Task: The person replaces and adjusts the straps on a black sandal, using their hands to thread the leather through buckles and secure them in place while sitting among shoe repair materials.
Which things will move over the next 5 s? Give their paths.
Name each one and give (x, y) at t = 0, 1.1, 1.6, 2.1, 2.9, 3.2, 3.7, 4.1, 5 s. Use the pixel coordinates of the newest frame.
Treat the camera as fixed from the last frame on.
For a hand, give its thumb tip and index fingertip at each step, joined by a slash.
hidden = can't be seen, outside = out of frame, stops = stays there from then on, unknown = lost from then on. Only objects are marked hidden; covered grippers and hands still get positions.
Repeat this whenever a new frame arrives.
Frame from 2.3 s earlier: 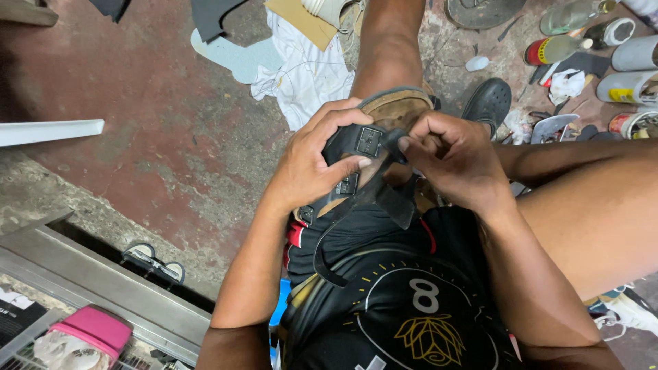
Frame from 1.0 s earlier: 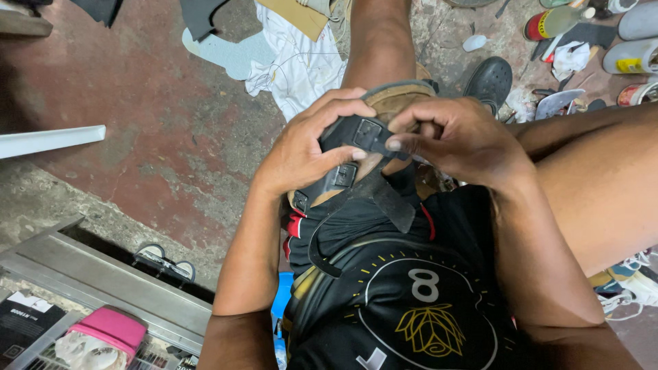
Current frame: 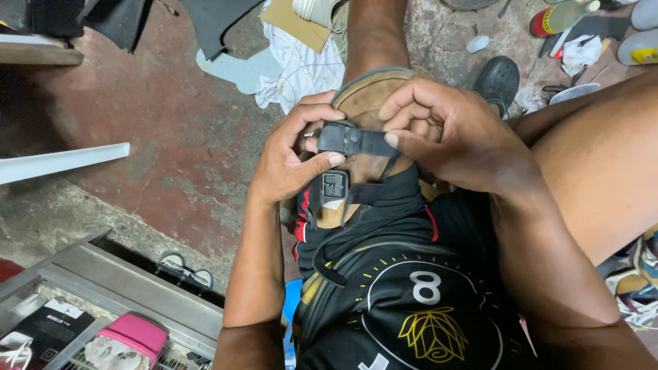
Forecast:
left hand: (340, 158)/(337, 116) (350, 168)/(349, 125) (322, 168)/(350, 125) (324, 158)/(346, 124) (334, 142)/(351, 117) (339, 137)/(348, 112) (351, 148)/(349, 117) (354, 147)/(345, 116) (342, 143)/(342, 123)
right hand: (389, 138)/(388, 128) (370, 139)/(378, 139) (370, 138)/(379, 137) (374, 129)/(374, 126) (380, 153)/(368, 128) (384, 142)/(369, 125) (383, 136)/(380, 123) (384, 136)/(375, 121) (367, 159)/(360, 117)

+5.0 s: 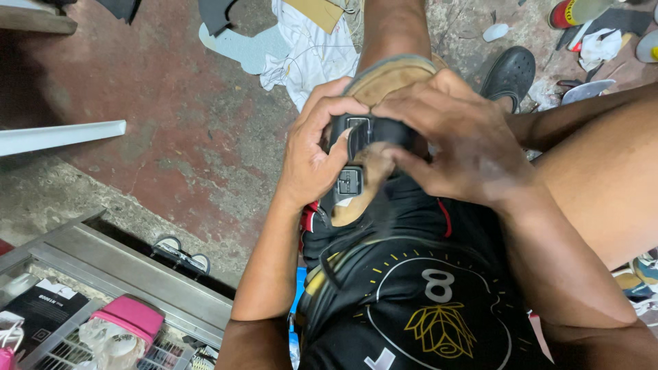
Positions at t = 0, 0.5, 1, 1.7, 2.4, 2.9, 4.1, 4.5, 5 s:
black-strapped sandal with tan footbed: (370, 144) (378, 146) (380, 147) (382, 149) (383, 157) (386, 158) (392, 156) (385, 143) (379, 144)
left hand: (358, 132)/(359, 110) (362, 149)/(373, 106) (357, 149)/(370, 113) (372, 157)/(378, 111) (375, 161)/(396, 120) (378, 161)/(399, 121) (383, 152)/(400, 84) (362, 145)/(370, 76) (371, 134)/(378, 69)
right hand: (385, 149)/(382, 104) (392, 154)/(392, 119) (398, 165)/(400, 129) (375, 148)/(371, 128) (403, 153)/(424, 144) (405, 149)/(425, 142) (405, 144)/(403, 137) (438, 156)/(415, 130) (399, 161)/(409, 178)

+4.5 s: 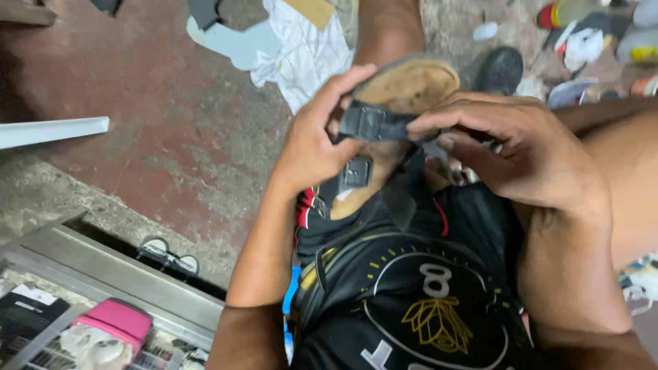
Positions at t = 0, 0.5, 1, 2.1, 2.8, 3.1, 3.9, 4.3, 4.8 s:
left hand: (357, 142)/(364, 73) (365, 132)/(370, 66) (353, 117)/(333, 105) (347, 143)/(348, 115) (337, 131)/(347, 137) (344, 136)/(351, 137) (343, 134)/(349, 138) (344, 139)/(347, 142) (346, 147)/(350, 148)
right hand: (434, 152)/(411, 126) (394, 158)/(404, 175) (405, 142)/(401, 169) (386, 141)/(377, 122) (386, 161)/(381, 119) (388, 164)/(381, 122) (378, 166)/(378, 130) (380, 168)/(377, 130) (386, 170)/(379, 135)

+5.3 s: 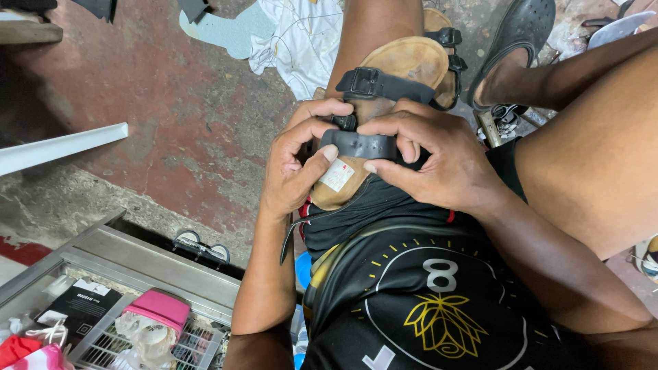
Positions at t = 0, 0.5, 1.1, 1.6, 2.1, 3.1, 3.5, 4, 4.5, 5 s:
left hand: (334, 154)/(340, 141) (352, 156)/(347, 110) (352, 154)/(344, 114) (357, 160)/(353, 118) (350, 167)/(344, 126) (357, 183)/(350, 130) (334, 168)/(332, 134) (323, 152)/(307, 122) (326, 140)/(310, 106) (330, 138)/(313, 103)
right hand: (373, 168)/(368, 132) (382, 151)/(381, 108) (384, 155)/(390, 127) (377, 163)/(374, 123) (375, 168)/(373, 134) (378, 166)/(369, 139) (378, 164)/(374, 145) (363, 154)/(363, 145) (358, 146)/(359, 127) (361, 135)/(353, 118)

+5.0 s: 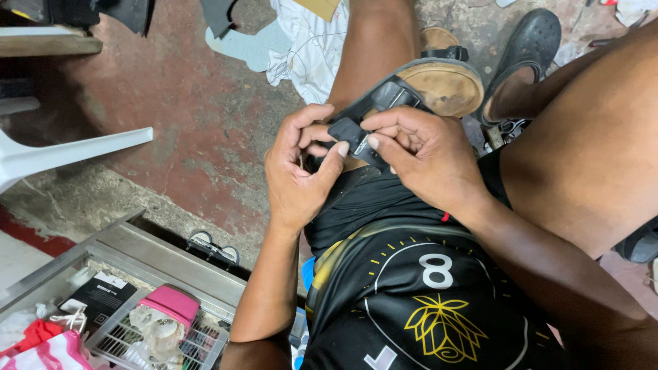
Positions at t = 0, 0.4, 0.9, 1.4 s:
left hand: (341, 144)/(326, 110) (341, 136)/(325, 115) (340, 139)/(327, 125) (346, 138)/(328, 111)

